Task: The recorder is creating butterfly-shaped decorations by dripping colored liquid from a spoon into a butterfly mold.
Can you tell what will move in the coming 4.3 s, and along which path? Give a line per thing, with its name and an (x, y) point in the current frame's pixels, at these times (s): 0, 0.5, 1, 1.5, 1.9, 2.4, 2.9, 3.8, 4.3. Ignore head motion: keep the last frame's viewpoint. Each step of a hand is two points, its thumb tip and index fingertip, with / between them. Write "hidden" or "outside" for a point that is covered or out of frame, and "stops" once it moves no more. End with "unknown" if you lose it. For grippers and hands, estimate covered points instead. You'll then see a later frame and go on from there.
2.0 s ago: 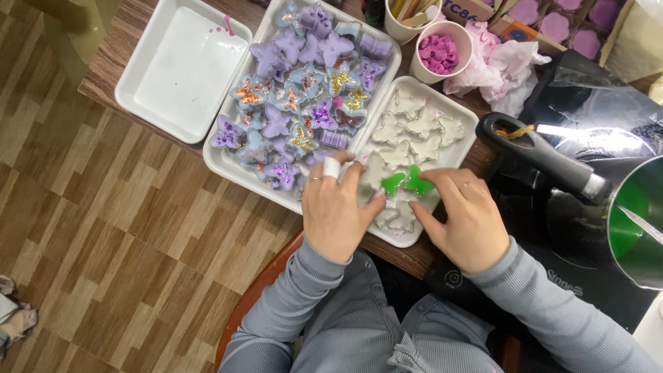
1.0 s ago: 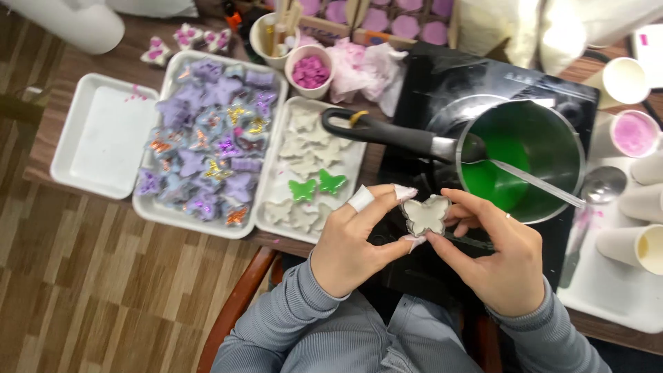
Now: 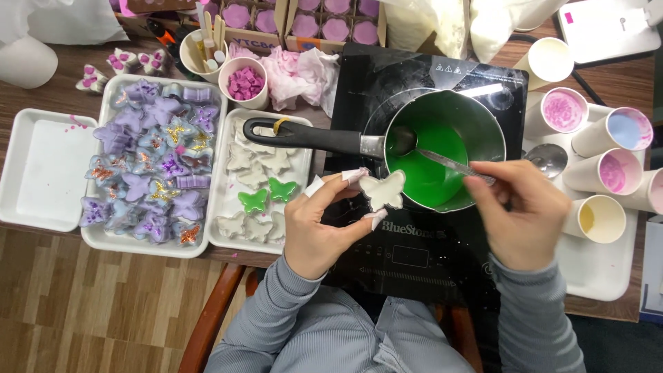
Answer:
metal butterfly mold: (383, 192) (384, 187) (383, 186) (400, 179) (416, 169) (419, 169) (421, 169) (411, 164) (400, 159)
metal spoon: (456, 166) (496, 152) (460, 186) (481, 168) (527, 153) (504, 167) (509, 176) (498, 149) (461, 173)
left hand: (377, 214)/(358, 171) (378, 211)/(359, 167) (379, 209)/(360, 166) (394, 202)/(376, 156) (409, 192)/(389, 143) (412, 189)/(394, 132) (415, 192)/(395, 133) (403, 187)/(377, 134) (390, 183)/(364, 132)
right hand: (470, 178)/(479, 169) (536, 164)/(533, 155) (512, 185)/(499, 181) (563, 179)/(543, 180) (628, 174)/(606, 183) (611, 181)/(589, 189) (627, 208)/(600, 208) (573, 162)/(554, 164) (513, 171)/(502, 169)

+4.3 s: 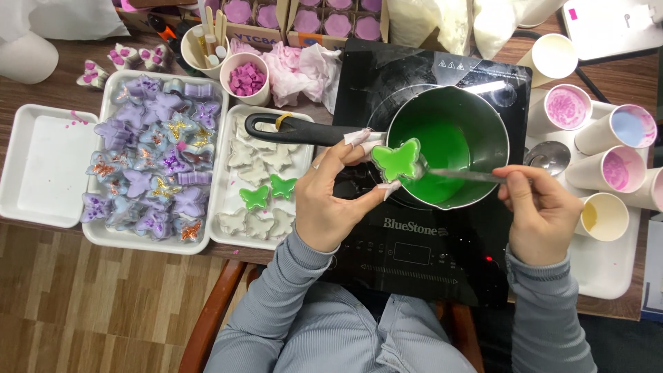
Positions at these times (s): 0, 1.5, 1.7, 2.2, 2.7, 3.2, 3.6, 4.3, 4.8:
metal butterfly mold: (397, 162) (418, 166) stops
metal spoon: (461, 175) (499, 158) (503, 162) (511, 165) (541, 143) (481, 157) (471, 176) (530, 146) (507, 165)
left hand: (386, 185)/(360, 133) (413, 187)/(390, 128) (411, 186)/(391, 130) (411, 187)/(390, 130) (410, 189)/(385, 136) (409, 191)/(384, 135) (402, 189)/(377, 133) (409, 188)/(385, 136) (413, 187)/(389, 132)
right hand: (513, 174)/(502, 172) (602, 167)/(577, 178) (610, 176)/(584, 185) (635, 188)/(602, 194) (634, 187)/(610, 185) (541, 159)/(524, 161) (530, 169)/(514, 172) (642, 166)/(613, 175) (622, 180)/(595, 190)

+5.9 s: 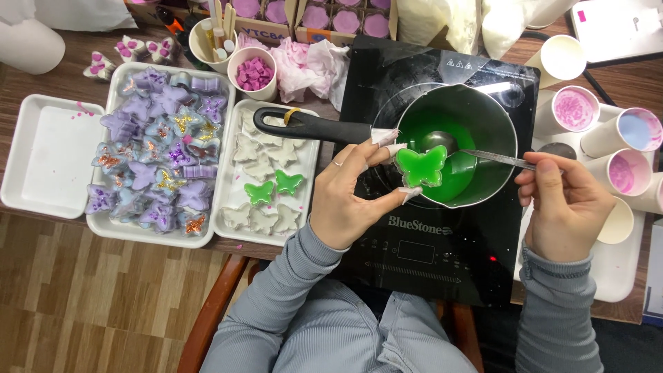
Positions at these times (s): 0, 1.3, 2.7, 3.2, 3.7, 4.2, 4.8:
metal butterfly mold: (422, 167) (365, 184) (220, 204) (203, 200) (203, 190) (204, 185) (208, 184)
metal spoon: (489, 156) (471, 155) stops
left hand: (406, 191)/(382, 133) (355, 209)/(328, 161) (223, 227)/(190, 192) (206, 223)/(166, 191) (223, 221)/(194, 192) (221, 222)/(197, 188) (225, 221)/(202, 189)
right hand: (546, 160)/(531, 160) (383, 208)/(388, 160) (235, 222)/(225, 188) (217, 215)/(207, 183) (217, 204)/(206, 172) (218, 200)/(207, 168) (221, 199)/(210, 166)

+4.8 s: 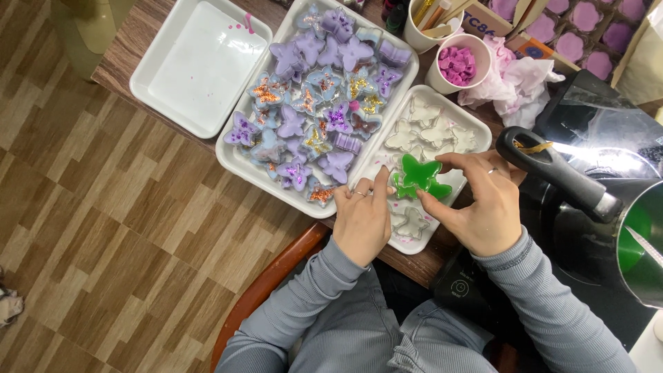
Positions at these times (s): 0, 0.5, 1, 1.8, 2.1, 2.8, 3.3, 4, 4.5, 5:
metal butterfly mold: (421, 173) (422, 172) (424, 171) (397, 175) (395, 174) (390, 180) stops
left hand: (381, 205)/(382, 166) (384, 205)/(387, 164) (383, 204)/(383, 164) (367, 203)/(368, 181) (367, 205)/(366, 183) (371, 210)/(370, 191) stops
right hand: (424, 194)/(441, 158) (426, 191)/(444, 158) (428, 190)/(446, 158) (403, 195)/(412, 162) (400, 195)/(409, 161) (401, 198)/(403, 165) stops

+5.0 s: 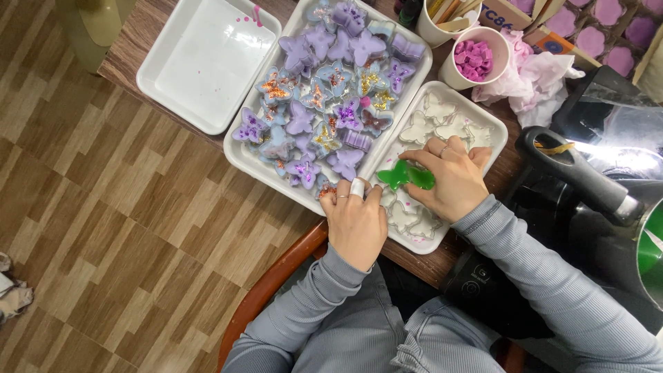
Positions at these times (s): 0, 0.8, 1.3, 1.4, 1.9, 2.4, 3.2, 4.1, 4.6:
metal spoon: (657, 239) (657, 239) (657, 239) (657, 239) (657, 239) (657, 239) (657, 239) outside outside
metal butterfly mold: (402, 217) (402, 217) (402, 217) (402, 217) (416, 216) (466, 238) (631, 319) outside (656, 298)
left hand: (379, 205)/(378, 189) (384, 210)/(383, 183) (390, 208)/(384, 178) (391, 209)/(386, 180) (386, 210)/(389, 181) (439, 254)/(449, 206) (597, 327)/(630, 285) (631, 314)/(661, 273) (625, 307)/(652, 267)
right hand: (408, 190)/(405, 160) (407, 216)/(413, 191) (397, 227)/(407, 193) (399, 227)/(408, 195) (411, 230)/(427, 209) (466, 256)/(482, 235) outside outside outside

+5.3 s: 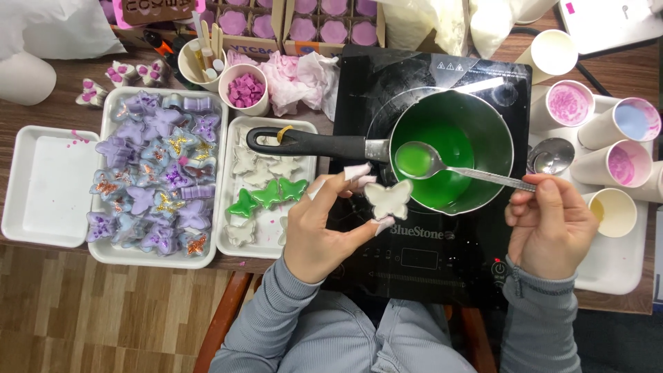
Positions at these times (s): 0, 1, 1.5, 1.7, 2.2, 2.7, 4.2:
metal spoon: (471, 173) (504, 166) (517, 184) (527, 161) (487, 143) (462, 175) (507, 157)
metal butterfly mold: (388, 200) (416, 165) (417, 167) (416, 167) (408, 171) (404, 171) (426, 160)
left hand: (381, 221)/(359, 171) (414, 183)/(383, 121) (411, 186)/(379, 126) (410, 189)/(377, 131) (402, 194)/(364, 136) (398, 196)/(360, 138) (426, 180)/(393, 118)
right hand: (549, 182)/(531, 185) (614, 188)/(592, 191) (643, 213)/(609, 214) (632, 185)/(606, 192) (542, 156)/(528, 154) (523, 170)/(511, 173) (621, 175)/(597, 181)

